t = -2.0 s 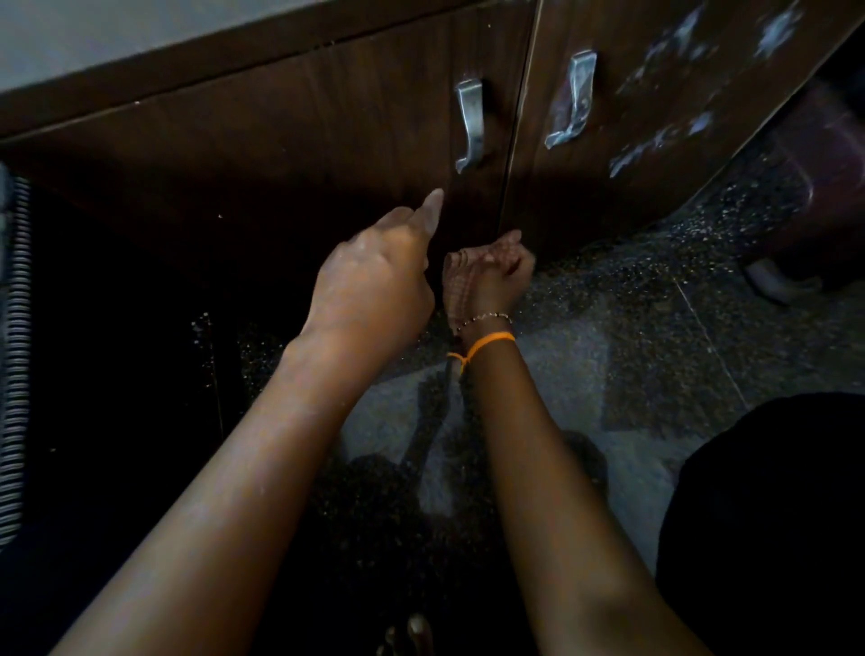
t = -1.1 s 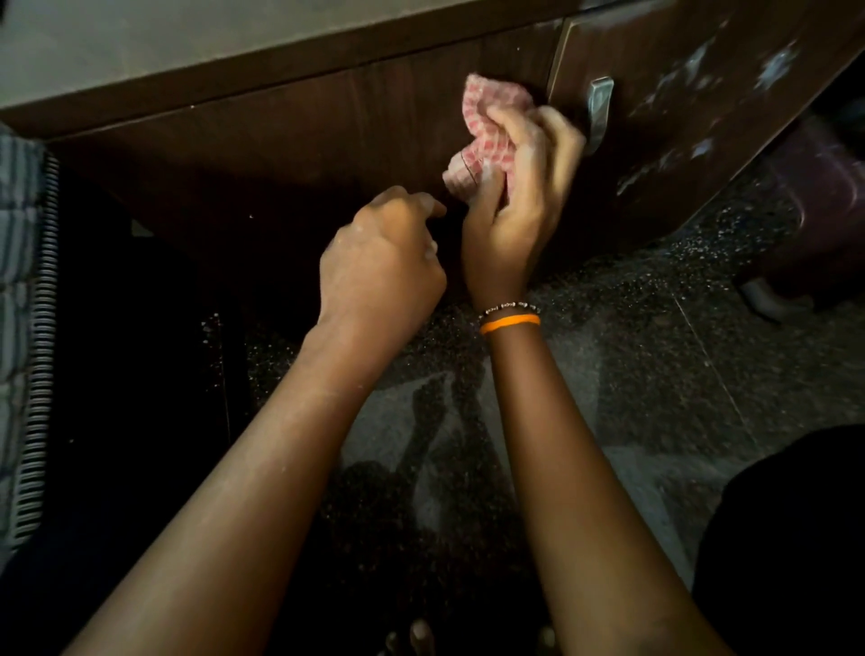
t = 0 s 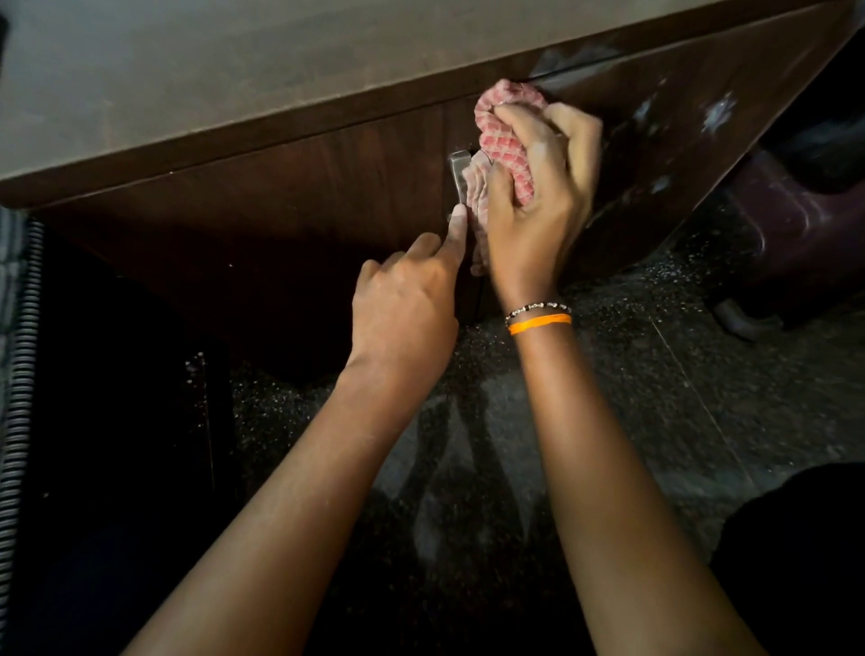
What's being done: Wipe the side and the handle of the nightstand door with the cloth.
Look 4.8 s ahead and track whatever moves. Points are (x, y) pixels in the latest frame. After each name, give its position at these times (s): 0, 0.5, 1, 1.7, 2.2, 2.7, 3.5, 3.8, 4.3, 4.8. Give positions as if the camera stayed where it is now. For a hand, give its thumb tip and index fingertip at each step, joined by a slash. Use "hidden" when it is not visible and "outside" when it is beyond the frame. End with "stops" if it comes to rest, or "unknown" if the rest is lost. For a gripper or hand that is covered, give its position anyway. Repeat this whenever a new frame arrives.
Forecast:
red and white checkered cloth: (500, 141) (482, 287) (473, 327) (498, 164) (515, 122) (500, 107) (669, 117) (712, 43) (748, 80) (767, 111)
left hand: (423, 285)/(457, 190) (433, 278)/(461, 192) (435, 278)/(467, 191) (439, 263)/(476, 201) (426, 272)/(471, 191) (424, 282)/(461, 220) (558, 185)/(600, 67) (626, 150)/(661, 45) (597, 147)/(656, 29) (592, 188)/(672, 44)
right hand: (498, 158)/(505, 107) (479, 305)/(482, 283) (494, 302)/(479, 305) (509, 196)/(514, 155) (529, 149)/(527, 107) (504, 140)/(510, 89) (700, 112)/(725, 83) (696, 107)/(747, 35) (735, 122)/(780, 82) (823, 115)/(828, 102)

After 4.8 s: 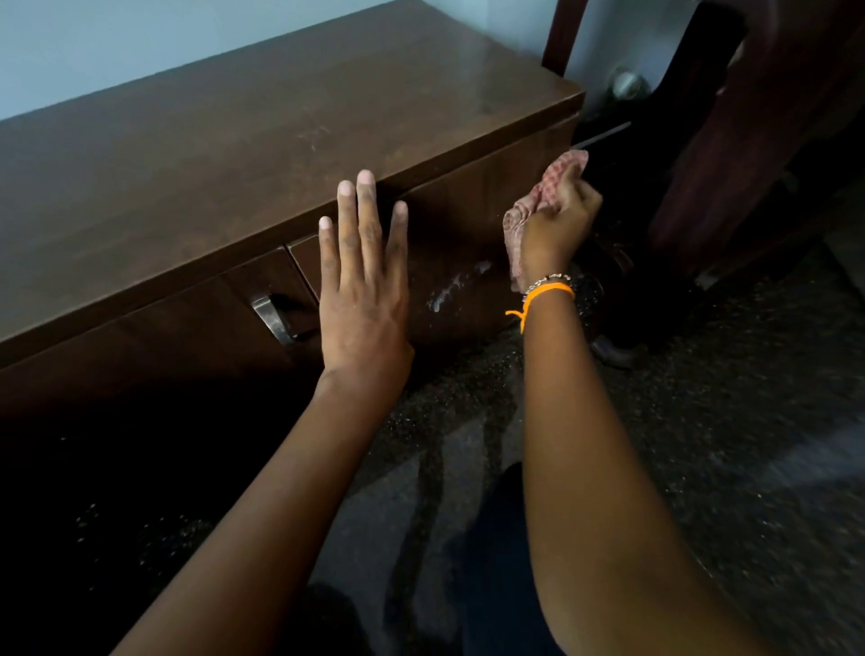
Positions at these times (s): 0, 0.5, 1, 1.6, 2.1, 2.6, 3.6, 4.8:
red and white checkered cloth: (535, 203) (534, 167) (391, 258) (382, 296) (391, 358) (326, 350) (362, 386) (385, 370)
left hand: (390, 299)/(397, 196) (367, 273)/(386, 197) (318, 392)/(335, 302) (321, 396)/(326, 309) (295, 389)/(314, 339) (243, 380)/(274, 350) (280, 371)/(305, 353) (321, 360)/(320, 277)
right hand: (570, 202)/(576, 190) (571, 170)/(602, 151) (397, 294)/(390, 261) (400, 323)/(372, 281) (407, 369)/(396, 338) (333, 314)/(344, 323) (366, 337)/(383, 361) (388, 355)/(389, 345)

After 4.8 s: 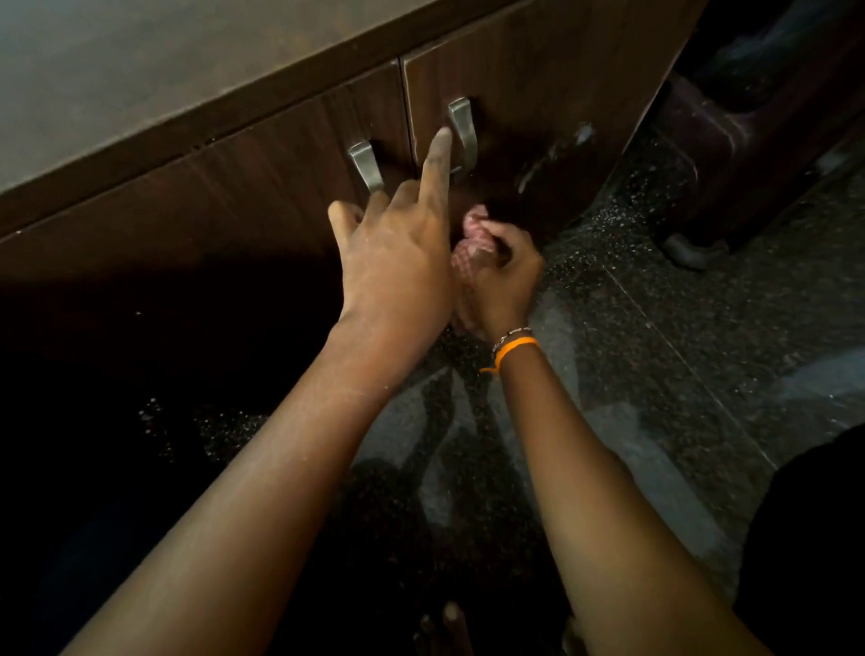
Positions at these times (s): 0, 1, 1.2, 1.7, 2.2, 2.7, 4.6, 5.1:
red and white checkered cloth: (472, 254) (482, 277) (529, 169) (510, 229) (513, 166) (574, 137) hidden hidden
left hand: (429, 226)/(436, 111) (461, 226)/(472, 133) (451, 235)/(471, 135) (441, 220)/(470, 138) (502, 175)/(477, 139) (489, 184)/(473, 169) (578, 193)/(559, 96) (591, 198)/(588, 115)
right hand: (478, 236)/(475, 226) (494, 266)/(485, 265) (543, 167)/(548, 151) (518, 228)/(538, 223) (514, 187)/(533, 151) (567, 133)/(602, 125) unknown

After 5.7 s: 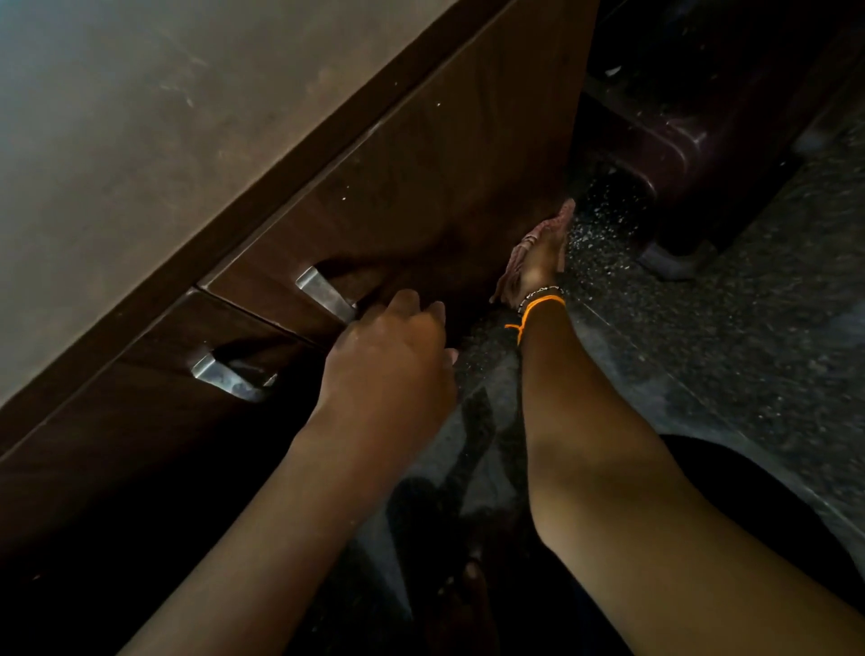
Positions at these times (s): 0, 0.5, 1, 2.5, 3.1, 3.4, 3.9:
red and white checkered cloth: (530, 246) (491, 285) (414, 254) (334, 308) (364, 347) (417, 373) (379, 235)
left hand: (461, 330)/(451, 277) (413, 359)/(405, 303) (340, 366)/(331, 319) (315, 407)/(313, 363) (299, 384)/(292, 318) (334, 395)/(308, 279) (351, 390)/(312, 275)
right hand: (555, 205)/(558, 213) (517, 264)/(531, 260) (388, 259)/(443, 215) (334, 324)/(332, 281) (380, 353)/(372, 325) (429, 352)/(426, 335) (391, 263)/(387, 225)

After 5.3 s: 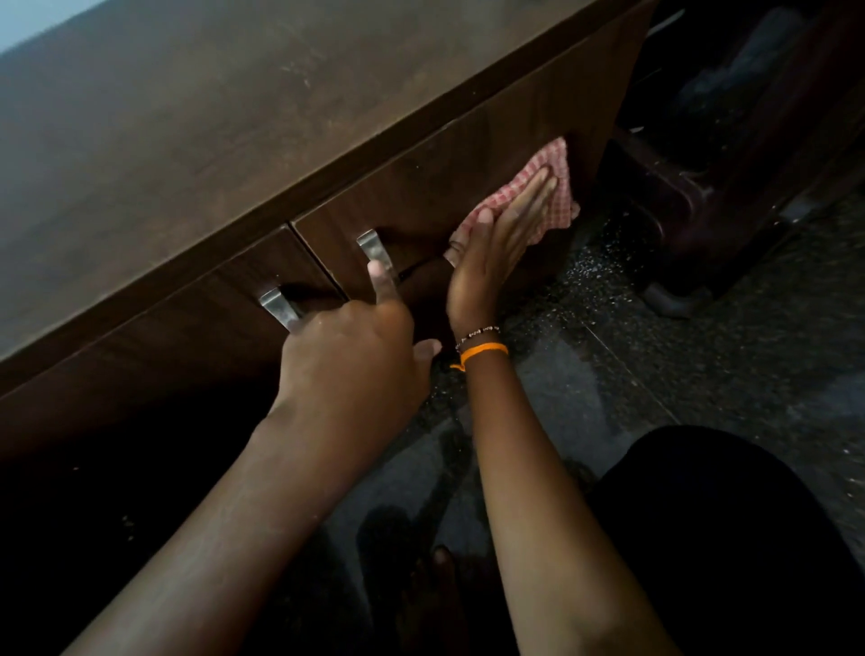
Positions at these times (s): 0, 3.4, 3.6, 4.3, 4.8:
red and white checkered cloth: (518, 197) (449, 332) (440, 353) (489, 146) (622, 132)
left hand: (439, 326)/(398, 235) (379, 328)/(378, 230) (360, 344)/(385, 236) (429, 263)/(437, 235) (607, 131)/(617, 126)
right hand: (490, 205)/(540, 179) (445, 323)/(484, 309) (457, 344)/(470, 327) (486, 184)/(507, 112) (627, 155)/(639, 125)

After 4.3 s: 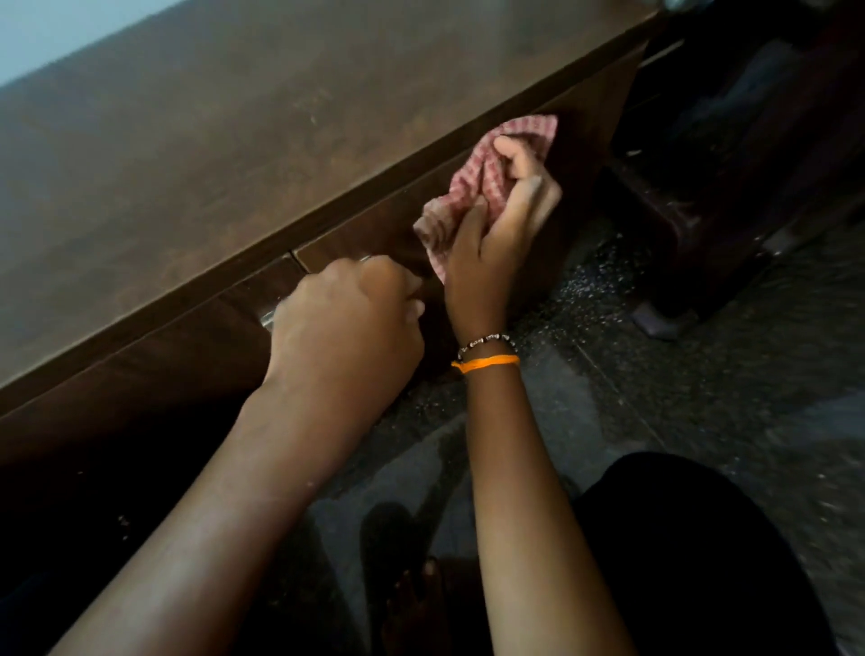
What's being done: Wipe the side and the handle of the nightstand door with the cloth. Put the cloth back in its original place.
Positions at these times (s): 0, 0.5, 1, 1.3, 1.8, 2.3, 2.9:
red and white checkered cloth: (480, 183) (606, 172) (752, 24) hidden hidden hidden hidden
left hand: (418, 294)/(428, 266) (585, 181)/(596, 175) outside/(620, 93) unknown
right hand: (477, 217)/(498, 153) (614, 189)/(626, 161) outside unknown

